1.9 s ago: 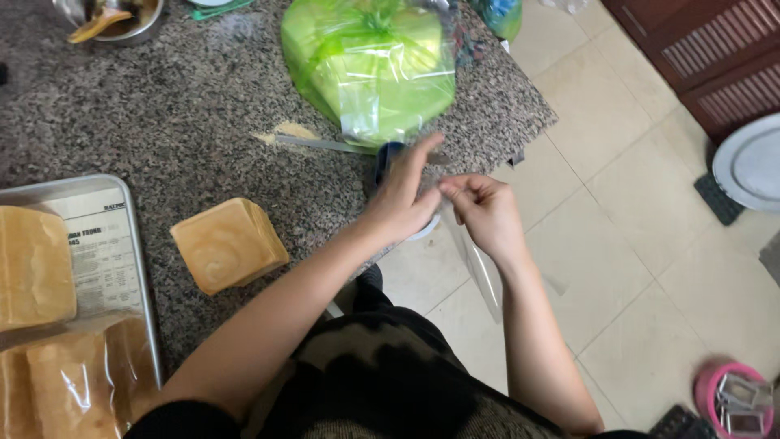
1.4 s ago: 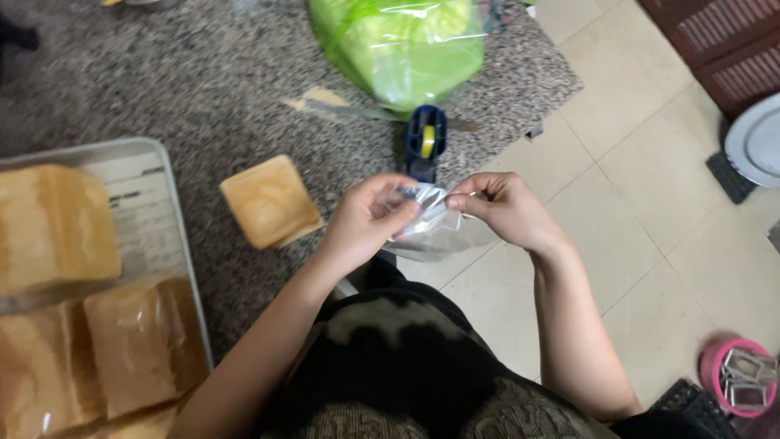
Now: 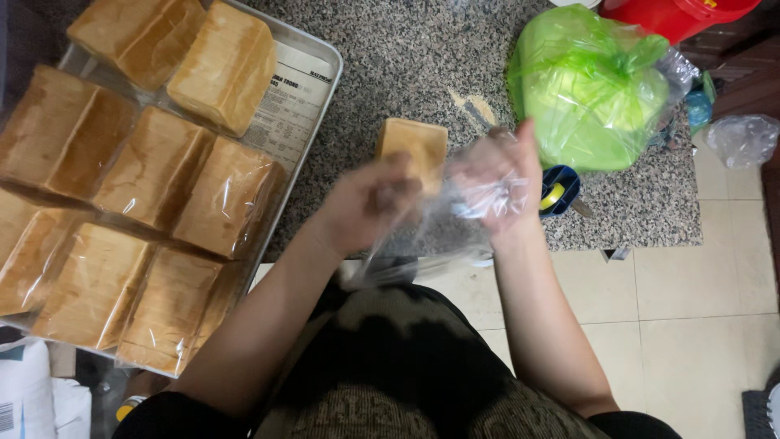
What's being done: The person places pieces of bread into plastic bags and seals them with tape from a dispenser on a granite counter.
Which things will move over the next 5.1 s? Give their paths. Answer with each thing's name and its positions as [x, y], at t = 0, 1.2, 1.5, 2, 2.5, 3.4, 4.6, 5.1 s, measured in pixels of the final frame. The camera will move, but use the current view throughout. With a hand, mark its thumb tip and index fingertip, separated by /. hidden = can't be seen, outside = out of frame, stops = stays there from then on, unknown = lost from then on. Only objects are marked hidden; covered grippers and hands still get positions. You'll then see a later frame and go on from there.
loaf of sliced bread: [413, 151] [413, 151] [413, 151] [413, 151] [413, 151] [413, 151] [413, 151] [411, 170]
clear plastic bag: [433, 226] [407, 180] [417, 196] [415, 195] [411, 189] [457, 127] [425, 151] [413, 164]
left hand: [401, 167]/[406, 174] [386, 121]/[385, 126] [382, 108]/[389, 119] [370, 157]/[381, 169] [368, 170]/[378, 179] [368, 76]/[412, 102] [374, 158]/[366, 158] [365, 185]/[366, 187]
right hand: [540, 116]/[522, 168] [462, 138]/[454, 142] [452, 134]/[438, 134] [450, 161]/[437, 155] [449, 174]/[443, 170] [433, 175]/[441, 169] [425, 184]/[429, 186] [427, 209]/[424, 193]

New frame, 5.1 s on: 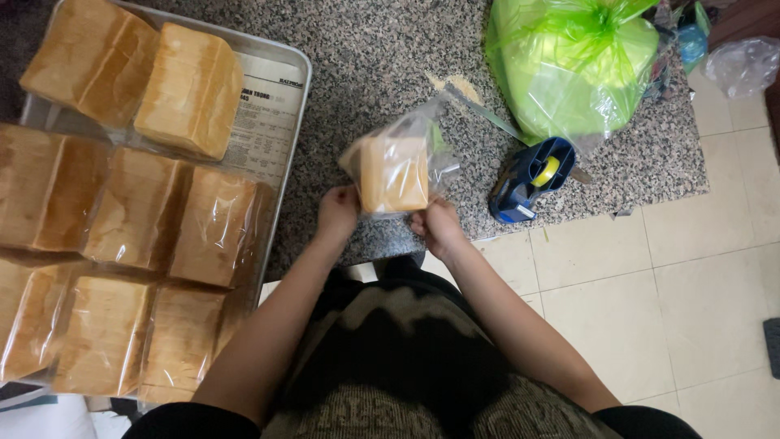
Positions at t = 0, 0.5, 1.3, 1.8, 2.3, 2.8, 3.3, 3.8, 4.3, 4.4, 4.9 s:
loaf of sliced bread: [394, 174] [395, 178] [369, 159] [375, 150] [364, 172] [344, 168] [353, 141] [325, 198] [320, 211] [321, 210] [361, 198]
clear plastic bag: [397, 161] [398, 175] [365, 141] [383, 141] [376, 148] [360, 139] [350, 122] [328, 176] [326, 194] [328, 195] [372, 190]
left hand: [353, 190]/[355, 191] [348, 181]/[340, 180] [369, 189]/[355, 164] [340, 145]/[342, 159] [318, 136]/[322, 158] [310, 135]/[312, 135] [393, 160]/[394, 155] [308, 197]/[311, 197] [303, 252]/[307, 246] [296, 239]/[304, 240] [293, 208]/[288, 162]
right hand: [418, 205]/[414, 189] [423, 191]/[430, 183] [417, 199]/[398, 179] [423, 134]/[427, 149] [428, 119]/[436, 126] [448, 110]/[448, 95] [380, 77]/[369, 60] [341, 101]/[340, 82] [357, 146]/[364, 137] [366, 143]/[373, 136] [442, 145]/[439, 140]

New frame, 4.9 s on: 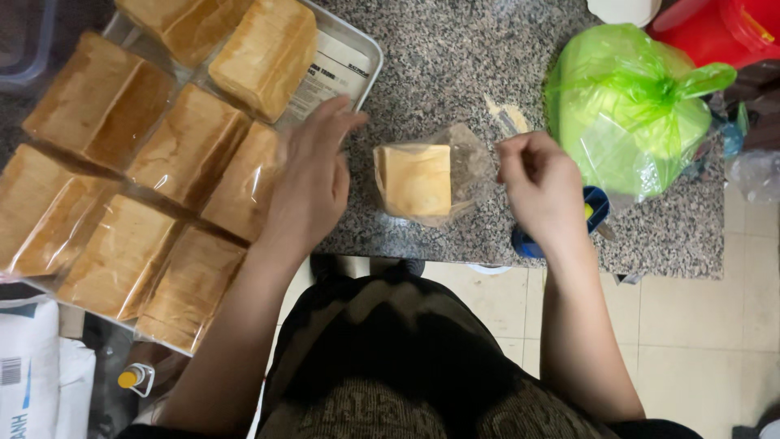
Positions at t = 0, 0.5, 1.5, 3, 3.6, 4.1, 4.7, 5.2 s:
loaf of sliced bread: [416, 180] [413, 176] [403, 171] [416, 174] stops
clear plastic bag: [429, 176] [422, 168] [409, 161] [421, 159] [421, 151] [418, 157] [420, 169] [419, 168]
left hand: [349, 172]/[361, 127] [411, 191]/[364, 149] [422, 202]/[359, 149] [403, 174]/[390, 152] [410, 175]/[381, 142] [416, 223]/[418, 178] [418, 211]/[427, 173] [407, 216]/[419, 197]
right hand: [505, 154]/[501, 150] [437, 193]/[455, 155] [402, 194]/[411, 174] [437, 183]/[476, 146] [417, 204]/[415, 170] [452, 163]/[465, 131] [414, 143]/[404, 137] [436, 186]/[428, 170]

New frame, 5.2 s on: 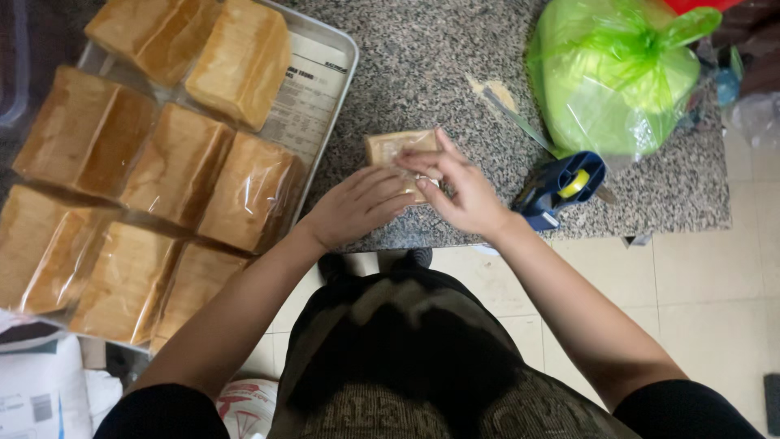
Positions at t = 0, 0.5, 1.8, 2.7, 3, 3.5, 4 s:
loaf of sliced bread: [402, 165] [412, 165] [463, 173] [458, 171] [457, 166] stops
clear plastic bag: [402, 165] [413, 162] [465, 171] [460, 169] [458, 164] stops
piece of clear tape: hidden hidden hidden [521, 200] [472, 185] [453, 192] [455, 192]
left hand: [399, 212]/[407, 193] [409, 209]/[419, 177] [455, 210]/[467, 189] [445, 211]/[450, 166] [444, 208]/[447, 164] [445, 208]/[448, 168] [443, 207]/[455, 176]
right hand: [420, 181]/[410, 166] [509, 196]/[519, 195] [547, 237]/[539, 236] [520, 208]/[517, 200] [489, 191]/[510, 176] [491, 211]/[476, 213] [501, 209]/[472, 208]

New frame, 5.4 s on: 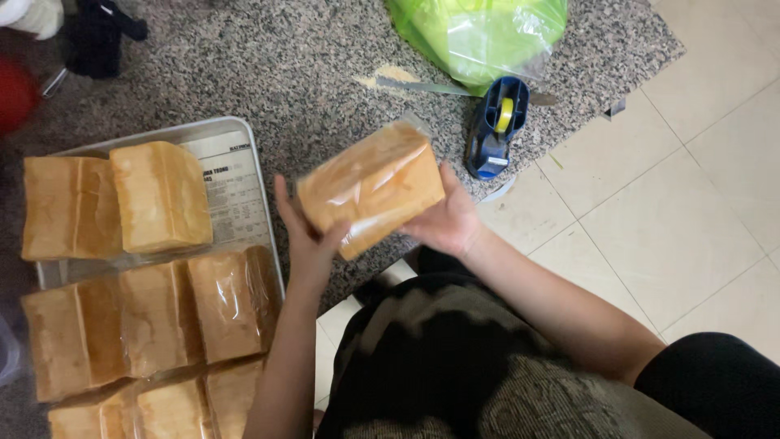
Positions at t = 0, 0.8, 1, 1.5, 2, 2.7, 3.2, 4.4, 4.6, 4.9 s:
loaf of sliced bread: [370, 189] [282, 237] [259, 252] [268, 249] [268, 249] [268, 249] [268, 249] [279, 259] [287, 250] [293, 241]
clear plastic bag: [368, 188] [335, 206] [328, 207] [338, 205] [334, 202] [353, 197] [355, 198] [341, 212] [341, 205] [339, 201]
left hand: [351, 222]/[278, 178] [332, 243]/[284, 216] [312, 230]/[276, 207] [278, 230]/[281, 222] [282, 218]/[295, 220] [310, 237]/[294, 223] [293, 229]/[290, 222] [390, 259]/[362, 236] [382, 240]/[368, 237] [365, 236]/[352, 238]
right hand: [442, 160]/[392, 159] [378, 207]/[379, 166] [373, 217]/[378, 177] [400, 178]/[401, 159] [382, 180]/[391, 189] [406, 163]/[411, 161] [407, 159]/[416, 164] [402, 248]/[374, 226] [395, 241]/[383, 230] [377, 217]/[384, 208]

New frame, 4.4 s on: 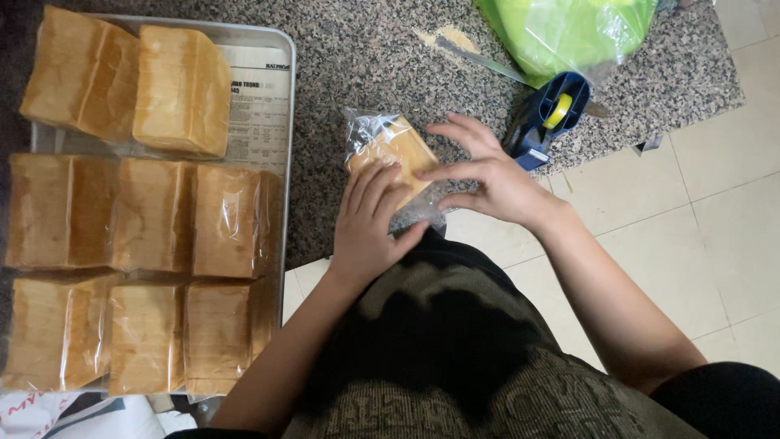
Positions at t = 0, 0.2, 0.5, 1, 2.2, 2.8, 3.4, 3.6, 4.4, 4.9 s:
loaf of sliced bread: [392, 162] [394, 159] [390, 155] [394, 160] [414, 142] [448, 130] [453, 124] [450, 125] [425, 134] [421, 136]
clear plastic bag: [390, 160] [391, 153] [388, 150] [391, 155] [411, 155] [423, 152] [426, 141] [426, 141] [418, 142] [414, 141]
piece of clear tape: hidden hidden hidden hidden hidden hidden hidden [510, 168] [441, 156] [416, 161]
left hand: [423, 222]/[405, 190] [420, 202]/[408, 194] [403, 192]/[391, 191] [411, 203]/[412, 176] [423, 196]/[415, 164] [426, 193]/[424, 161] [427, 186]/[427, 155] [427, 174]/[427, 158] [422, 167]/[397, 135] [414, 168]/[407, 143]
right hand: [439, 215]/[420, 184] [433, 206]/[426, 191] [420, 178]/[429, 170] [387, 143]/[383, 82] [523, 123]/[526, 111] [558, 139]/[549, 140] [530, 170]/[521, 168] [518, 164]/[511, 163] [455, 161]/[483, 133] [460, 160]/[454, 165]

